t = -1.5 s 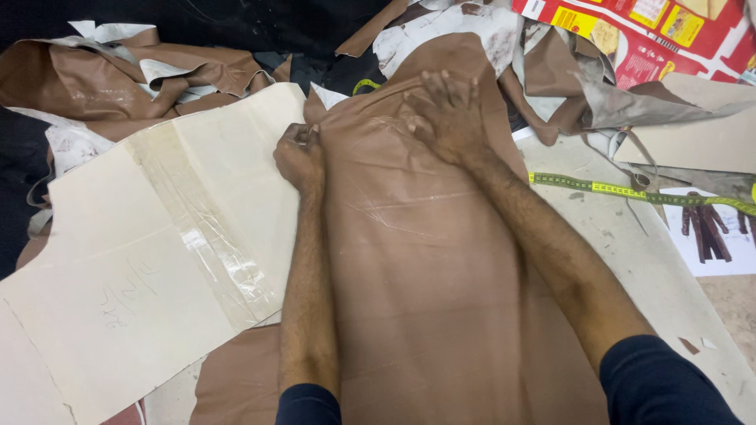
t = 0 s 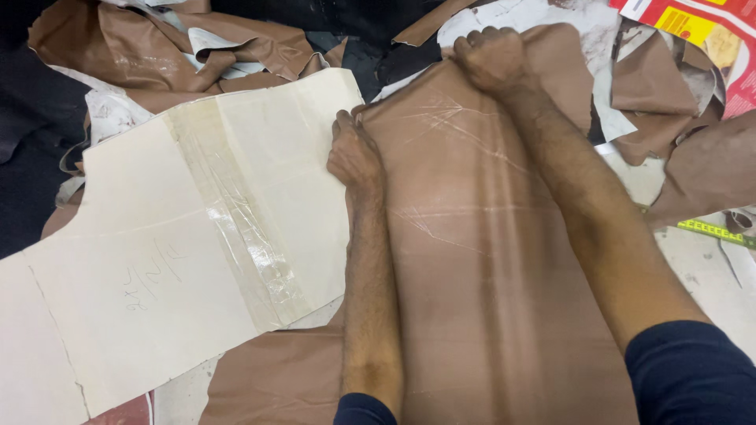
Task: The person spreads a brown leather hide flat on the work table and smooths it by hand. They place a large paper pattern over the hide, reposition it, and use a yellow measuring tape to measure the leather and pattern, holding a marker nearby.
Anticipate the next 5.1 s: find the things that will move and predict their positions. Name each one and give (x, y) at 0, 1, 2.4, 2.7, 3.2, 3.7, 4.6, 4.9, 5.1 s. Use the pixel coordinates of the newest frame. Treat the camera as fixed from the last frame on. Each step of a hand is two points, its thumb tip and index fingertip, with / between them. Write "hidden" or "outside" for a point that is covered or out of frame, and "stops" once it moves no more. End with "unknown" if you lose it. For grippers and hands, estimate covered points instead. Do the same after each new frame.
large brown leather hide: (478, 277) (453, 306) (457, 352) (448, 352) stops
left hand: (360, 120)/(351, 124) (401, 173)/(370, 137) outside outside outside outside outside stops
right hand: (442, 55)/(465, 52) (463, 259)/(475, 207) outside/(630, 422) outside outside stops

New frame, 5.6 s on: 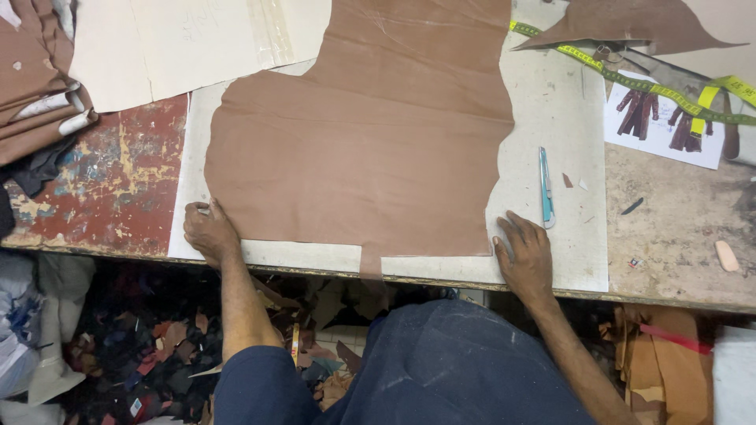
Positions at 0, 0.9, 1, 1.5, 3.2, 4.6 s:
large cream paper pattern: (213, 33) (213, 33) (213, 33) (213, 33) outside (404, 162)
left hand: (215, 203)/(204, 209) (214, 201)/(203, 207) (215, 201)/(203, 207) (216, 202)/(205, 207) (237, 206)/(229, 206) (260, 238)/(257, 228)
right hand: (494, 241)/(501, 222) (495, 241)/(501, 221) (495, 241)/(501, 222) (501, 236)/(506, 218) outside (462, 217)/(471, 210)

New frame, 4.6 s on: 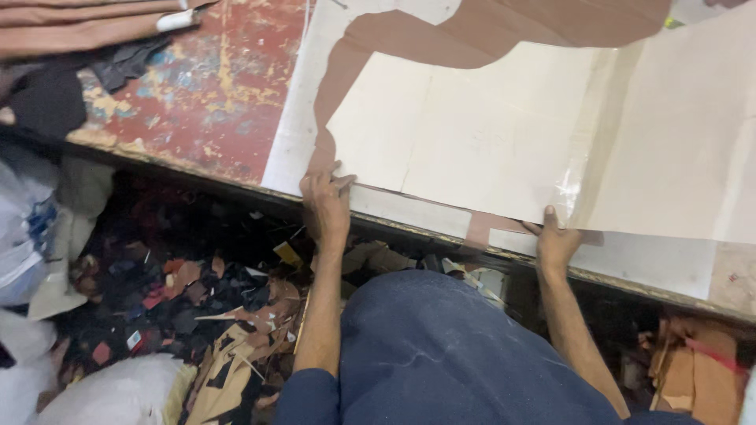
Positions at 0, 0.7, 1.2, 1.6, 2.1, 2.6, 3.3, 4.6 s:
large cream paper pattern: (549, 136) (522, 150) (514, 146) (503, 141) (525, 149) (525, 145) (533, 139) (537, 141)
left hand: (350, 187)/(349, 175) (354, 194)/(342, 181) (359, 191)/(341, 172) (354, 192)/(336, 175) (359, 192)/(342, 174) (383, 186)/(383, 174) (448, 207)/(414, 157) (429, 199)/(386, 158)
right hand: (551, 207)/(557, 202) (635, 247)/(645, 251) (591, 235)/(605, 235) (557, 224)/(570, 214) (615, 245)/(634, 242) (619, 247)/(634, 246) (623, 253)/(647, 244) (639, 257)/(661, 247)

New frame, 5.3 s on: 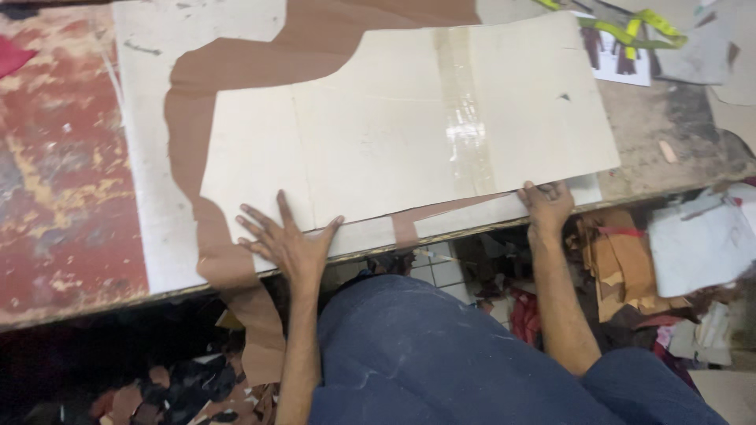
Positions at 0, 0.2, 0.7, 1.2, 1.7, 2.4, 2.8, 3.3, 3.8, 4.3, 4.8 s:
large cream paper pattern: (408, 118) (410, 126) (404, 135) (385, 128) (396, 130) (394, 126) (397, 124) (400, 126) (400, 128) (408, 119) (408, 123)
left hand: (343, 221)/(276, 191) (341, 225)/(275, 194) (345, 216)/(321, 188) (356, 206)/(304, 190) (350, 206)/(298, 191) (354, 200)/(303, 189) (355, 198)/(307, 186) (356, 197)/(307, 185) (359, 194)/(310, 181) (331, 190)/(249, 184) (331, 189)/(239, 185)
right hand: (528, 184)/(540, 175) (526, 186)/(537, 177) (516, 191)/(529, 183) (483, 206)/(483, 181) (496, 198)/(502, 190) (495, 194)/(504, 186) (497, 192)/(506, 183) (496, 192)/(503, 187) (494, 190)/(503, 190) (498, 187)/(506, 182) (499, 186)/(508, 179)

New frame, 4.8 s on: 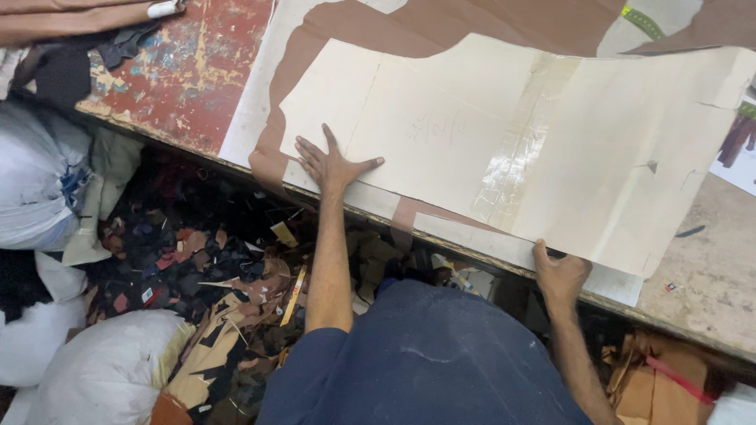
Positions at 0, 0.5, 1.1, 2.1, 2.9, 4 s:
right hand: (539, 241)/(556, 240) (540, 238)/(543, 248) stops

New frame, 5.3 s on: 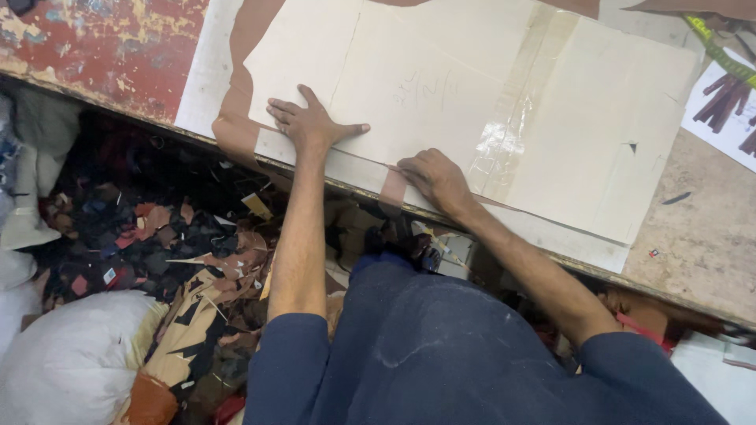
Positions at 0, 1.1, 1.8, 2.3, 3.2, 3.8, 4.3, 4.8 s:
yellow measuring tape: (721, 57) (721, 57) outside outside outside (577, 53) (544, 104) (571, 76)
left hand: (365, 128)/(297, 86) (361, 129)/(293, 87) (349, 131)/(286, 88) (353, 131)/(287, 90) (367, 135)/(302, 89) (365, 131)/(296, 85) (363, 127)/(294, 80) (369, 126)/(297, 81)
right hand: (403, 175)/(403, 167) (581, 213)/(588, 202) outside outside outside (475, 235)/(470, 235) outside outside

